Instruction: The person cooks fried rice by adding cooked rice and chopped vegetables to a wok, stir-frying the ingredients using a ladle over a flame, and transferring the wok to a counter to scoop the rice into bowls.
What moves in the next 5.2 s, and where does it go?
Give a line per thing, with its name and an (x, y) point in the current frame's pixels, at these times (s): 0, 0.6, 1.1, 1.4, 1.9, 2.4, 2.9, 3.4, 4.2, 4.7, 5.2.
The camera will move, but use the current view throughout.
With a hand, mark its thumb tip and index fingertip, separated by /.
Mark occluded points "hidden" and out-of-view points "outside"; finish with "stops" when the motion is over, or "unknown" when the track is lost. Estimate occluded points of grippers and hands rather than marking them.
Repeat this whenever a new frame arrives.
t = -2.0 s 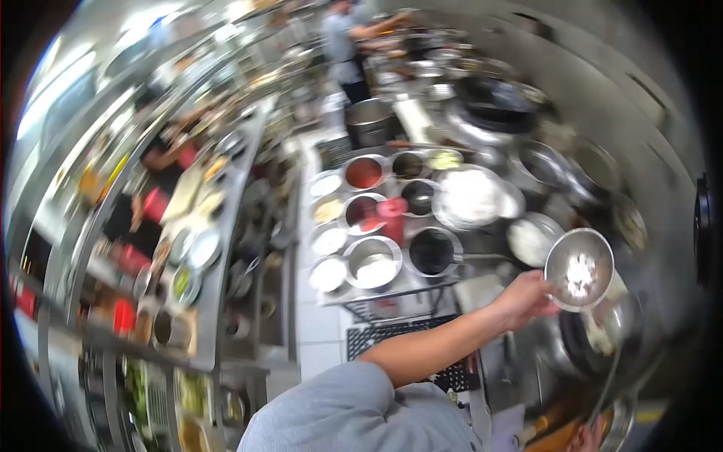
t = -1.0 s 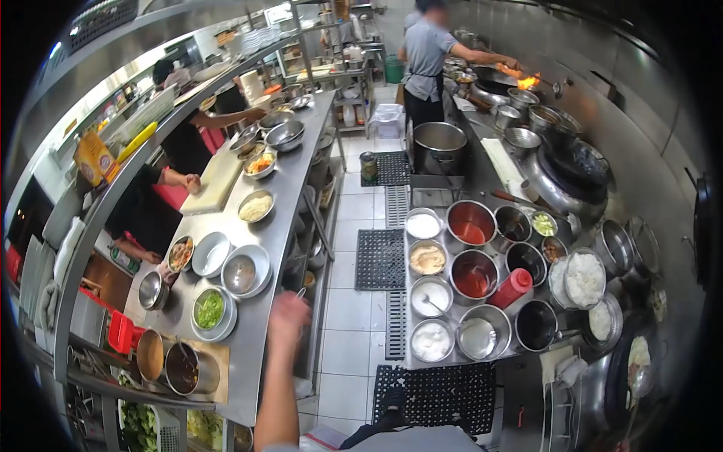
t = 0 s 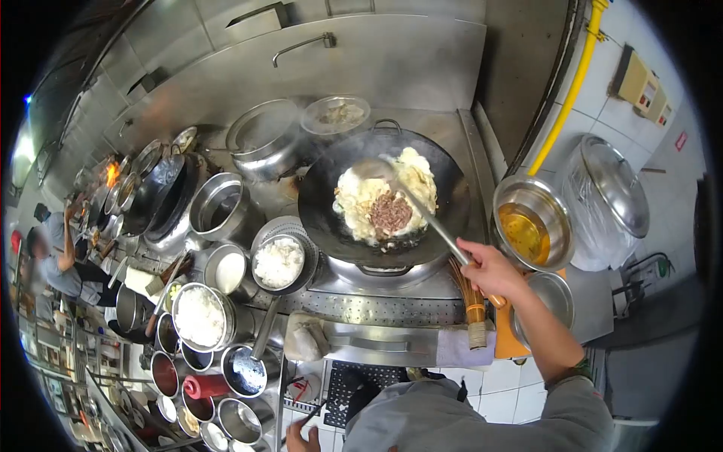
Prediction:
long metal ladle with wooden handle: (427, 220) (452, 239) (464, 239) (452, 222) (437, 219) (441, 247) (443, 225) (499, 226) (446, 173) (417, 145) (443, 155)
steel rice bowl: (279, 262) (279, 262) (279, 262) (279, 262) (279, 262) (279, 262) (275, 262) (358, 165) (271, 247) (281, 261) (281, 261)
left hand: (316, 433)/(307, 426) (411, 294)/(398, 294) (395, 296)/(385, 294) (394, 305)/(383, 305) (353, 272)/(345, 264) (268, 284)/(272, 288) (259, 288)/(261, 289) (333, 183)/(332, 180) (272, 275)/(271, 278) (378, 280)/(364, 262) (396, 323)/(386, 322)
right hand: (472, 274)/(466, 246) (533, 284)/(513, 256) (549, 285)/(529, 258) (533, 272)/(510, 245) (454, 278)/(459, 251) (490, 299)/(478, 265) (480, 290)/(479, 258) (535, 313)/(534, 274) (463, 138)/(465, 156) (420, 62)/(429, 81) (470, 74)/(479, 99)

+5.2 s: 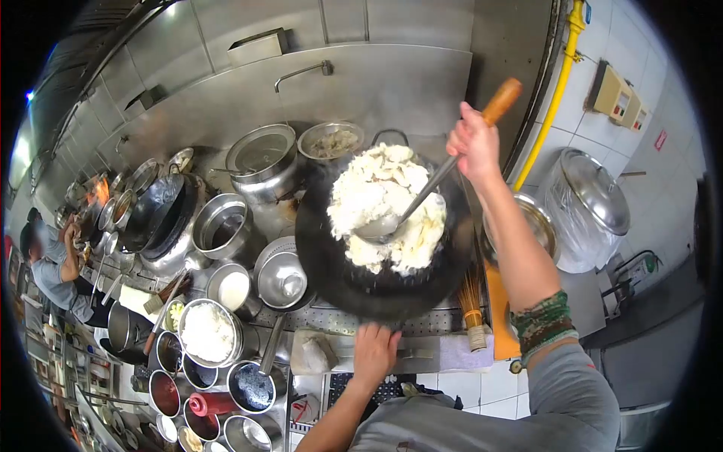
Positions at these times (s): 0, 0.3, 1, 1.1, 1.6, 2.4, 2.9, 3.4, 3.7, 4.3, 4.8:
long metal ladle with wooden handle: (439, 175) (450, 173) (421, 173) (420, 180) (450, 165) (396, 149) (461, 176) (414, 187) (473, 149) (407, 145) (411, 165)
black wok: (384, 232) (379, 217) (380, 228) (383, 227) (379, 216) (378, 218) stops
steel rice bowl: (208, 332) (208, 332) (208, 332) (208, 332) (208, 332) (207, 334) (195, 313) (284, 224) (370, 217) (267, 270) (281, 277)
left hand: (400, 329)/(391, 329) (398, 292)/(389, 292) (404, 300)/(393, 297) (407, 299)/(397, 298) (395, 292)/(389, 285) (196, 357)/(196, 356) (180, 337)/(181, 339) (253, 242)/(252, 245) (352, 225)/(352, 217) (265, 295)/(264, 300) (399, 304)/(389, 299)
right hand: (463, 105)/(470, 127) (472, 77)/(486, 107) (420, 90)/(429, 104) (422, 97)/(431, 110) (476, 77)/(487, 107) (396, 90)/(405, 108) (471, 88)/(469, 95) (436, 120)/(442, 139) (489, 68)/(506, 98) (386, 88)/(393, 109) (410, 88)/(418, 101)

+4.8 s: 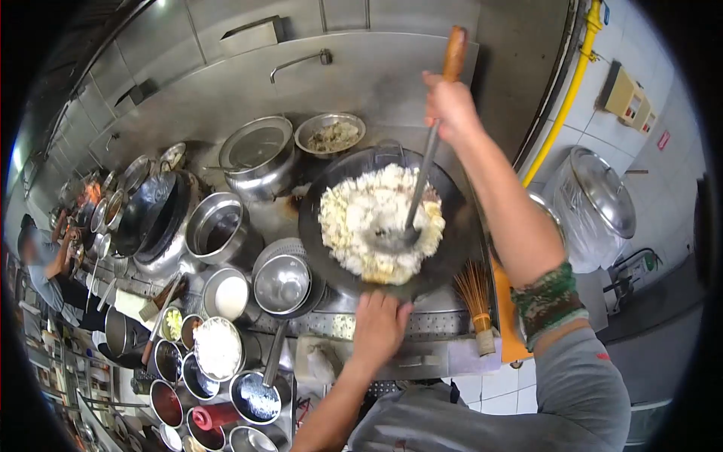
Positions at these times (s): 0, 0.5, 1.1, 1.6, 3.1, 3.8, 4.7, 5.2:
long metal ladle with wooden handle: (427, 164) (457, 184) (402, 157) (400, 142) (406, 140) (422, 185) hidden hidden
steel rice bowl: (218, 348) (218, 348) (218, 348) (218, 348) (275, 276) (284, 280) outside outside
left hand: (412, 314)/(401, 309) (403, 317)/(392, 315) (199, 378)/(203, 379) (206, 376)/(207, 375) (263, 303)/(263, 304) (290, 318)/(279, 316) unknown
right hand: (426, 79)/(435, 93) (482, 85)/(495, 117) (404, 80)/(414, 99) (371, 72)/(389, 95) (376, 64)/(391, 85) (416, 125)/(423, 136) unknown

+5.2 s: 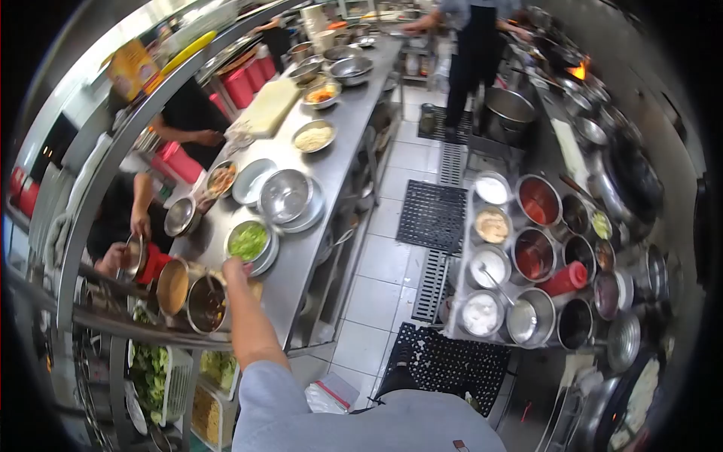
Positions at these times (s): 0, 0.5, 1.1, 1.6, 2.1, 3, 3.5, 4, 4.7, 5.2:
small steel bowl for chopped green vegetables: (247, 242) (457, 313) (623, 342) (623, 342) (623, 342) (623, 342) (623, 342) (623, 342) (623, 342) (609, 332)

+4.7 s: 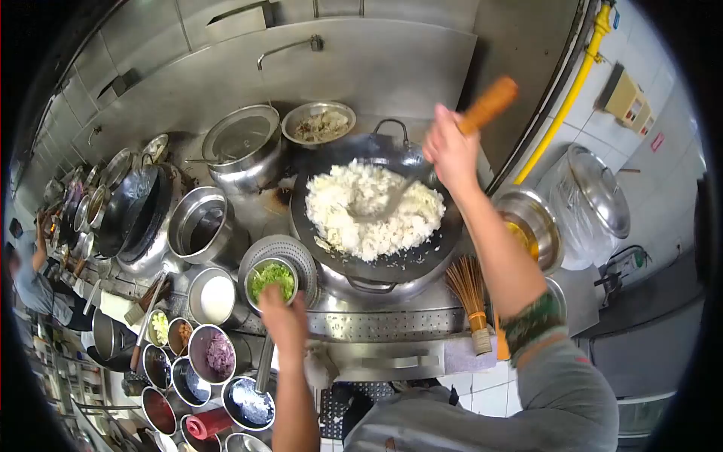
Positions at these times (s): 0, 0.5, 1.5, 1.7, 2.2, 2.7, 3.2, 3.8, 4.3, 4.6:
long metal ladle with wooden handle: (424, 169) (389, 155) (486, 151) (488, 123) (456, 172) (425, 215) (447, 165) (474, 199) (438, 171) (436, 130)
black wok: (377, 209) (377, 209) (377, 209) (377, 209) (377, 209) (377, 209) (381, 211) (377, 242) (381, 206) (381, 206)
small steel bowl for chopped green vegetables: (272, 284) (270, 287) (358, 187) (312, 182) outside hidden hidden hidden hidden hidden
left hand: (301, 296)/(280, 283) (255, 303)/(247, 305) (343, 211)/(343, 205) (306, 221)/(302, 222) outside outside (394, 299)/(383, 284) (398, 342)/(387, 344) (370, 287)/(364, 278) (313, 257)/(314, 241)
right hand: (444, 97)/(451, 127) (346, 58)/(360, 82) (489, 73)/(495, 102) (499, 45)/(506, 81) (470, 128)/(461, 120) (447, 117)/(436, 137) (432, 81)/(444, 110) (508, 122)/(507, 156) (460, 101)/(465, 129) (455, 43)/(462, 78)

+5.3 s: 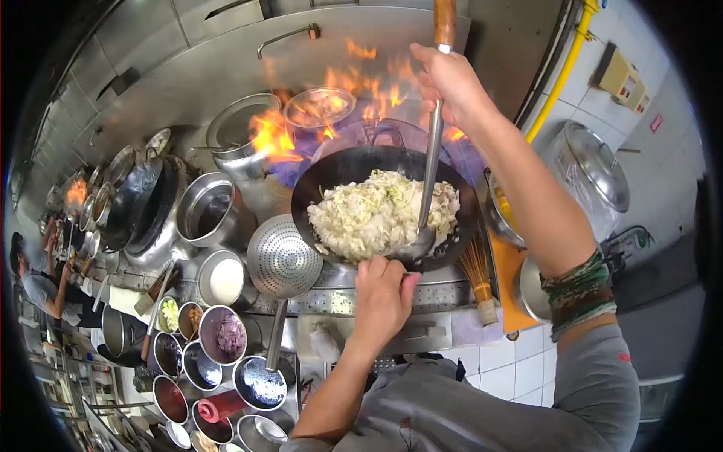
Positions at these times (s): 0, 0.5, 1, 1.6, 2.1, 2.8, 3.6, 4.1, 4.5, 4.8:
long metal ladle with wooden handle: (435, 141) (463, 138) (463, 116) (451, 157) (418, 137) (349, 102) (457, 142) (453, 145) (511, 210) (508, 213)
black wok: (386, 209) (377, 185) (379, 184) (382, 203) (382, 185) stops
red squeeze bottle: (220, 407) (220, 407) (220, 407) (220, 407) (220, 407) (219, 405) (249, 356) (351, 224) (313, 147) (289, 208)
left hand: (410, 279)/(401, 279) (393, 265)/(385, 263) (398, 270)/(389, 259) (402, 308)/(391, 306) (313, 345)/(275, 326) (223, 397)/(202, 408) (273, 375)/(231, 334) (387, 232)/(371, 199) (349, 133)/(335, 130) (323, 196)/(315, 190)
right hand: (412, 48)/(423, 66) (472, 45)/(485, 77) (453, 43)/(463, 63) (470, 82)/(474, 111) (414, 68)/(424, 93) (292, 44)/(315, 64) (468, 73)/(476, 98) (462, 95)/(466, 117) (547, 178)/(539, 202) (547, 181)/(537, 203)

